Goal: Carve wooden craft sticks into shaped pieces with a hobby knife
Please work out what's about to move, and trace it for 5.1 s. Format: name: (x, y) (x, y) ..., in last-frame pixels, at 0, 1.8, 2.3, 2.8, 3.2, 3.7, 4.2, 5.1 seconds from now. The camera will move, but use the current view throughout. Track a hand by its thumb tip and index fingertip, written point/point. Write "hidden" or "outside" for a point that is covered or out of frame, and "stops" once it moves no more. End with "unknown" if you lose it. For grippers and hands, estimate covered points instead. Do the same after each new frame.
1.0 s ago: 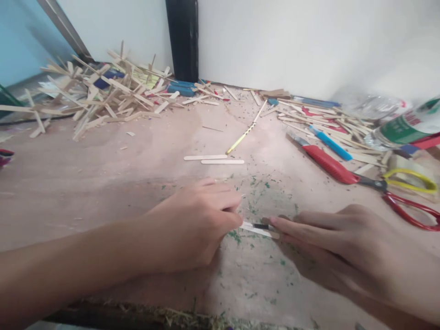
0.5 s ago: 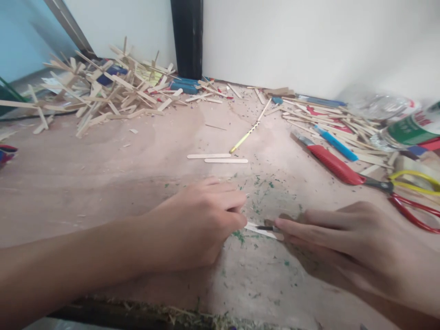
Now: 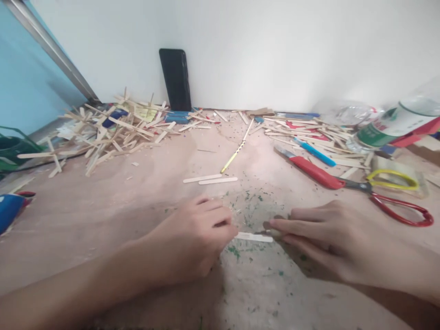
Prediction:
wooden craft stick: (250, 237) (217, 197) stops
hobby knife: (292, 237) (250, 148) (239, 157) (227, 167) (227, 169) (226, 168) (226, 168) (194, 178)
left hand: (223, 233)/(230, 241) (211, 199)/(204, 199) (198, 192)/(203, 201) (192, 191)/(196, 204) (192, 192)/(192, 206) (192, 194)/(193, 206) (188, 193)/(194, 204) (193, 194)/(200, 204)
right hand: (284, 235)/(263, 231) (224, 143)/(235, 164) unknown

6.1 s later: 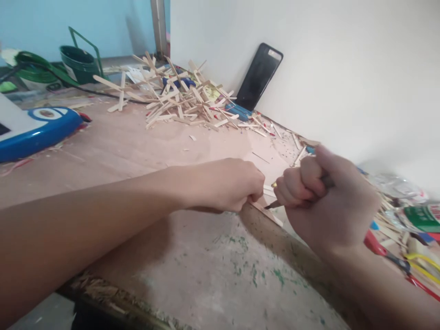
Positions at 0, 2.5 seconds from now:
hobby knife: (299, 193) (314, 195)
right hand: (304, 142)/(331, 197) (348, 128)/(338, 194)

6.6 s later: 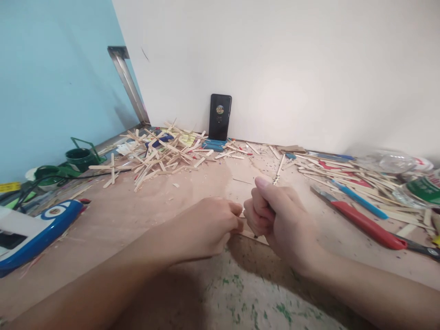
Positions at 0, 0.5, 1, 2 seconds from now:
wooden craft stick: hidden (258, 242) (270, 278) (294, 290)
hobby knife: (257, 225) (283, 246) (302, 262) (327, 294)

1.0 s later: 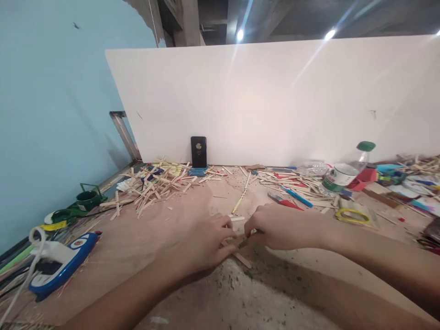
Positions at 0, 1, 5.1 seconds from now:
wooden craft stick: (239, 256) (257, 262) (254, 281)
hobby knife: (253, 237) (265, 251) (272, 272)
left hand: (235, 249)/(234, 251) (263, 273)/(246, 242) (260, 303)/(252, 261)
right hand: (248, 241)/(252, 238) (266, 263)/(277, 272) (269, 268)/(263, 279)

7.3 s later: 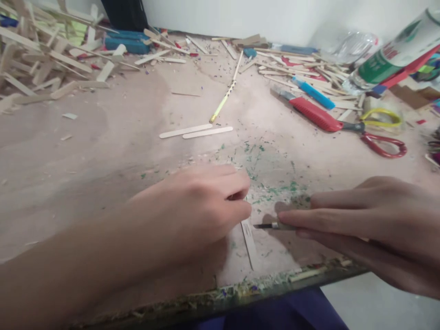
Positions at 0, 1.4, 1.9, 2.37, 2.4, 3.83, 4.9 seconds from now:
wooden craft stick: (247, 235) (247, 225) (246, 220) stops
hobby knife: (313, 230) hidden (295, 234) hidden hidden (303, 232) hidden
left hand: (232, 204)/(238, 219) (258, 259)/(246, 206) (253, 256)/(246, 201) (257, 259)/(247, 200) stops

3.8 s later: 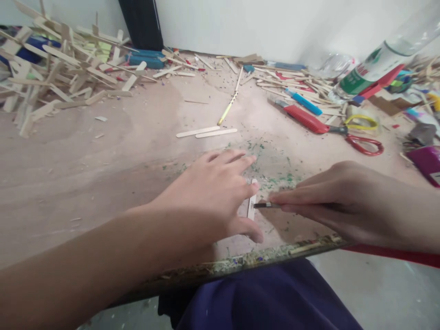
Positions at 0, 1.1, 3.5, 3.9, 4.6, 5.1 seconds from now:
left hand: (263, 239)/(251, 190) (264, 239)/(251, 191) (259, 237)/(262, 191) (262, 238)/(263, 189) (258, 240)/(261, 192) (243, 207)/(256, 189)

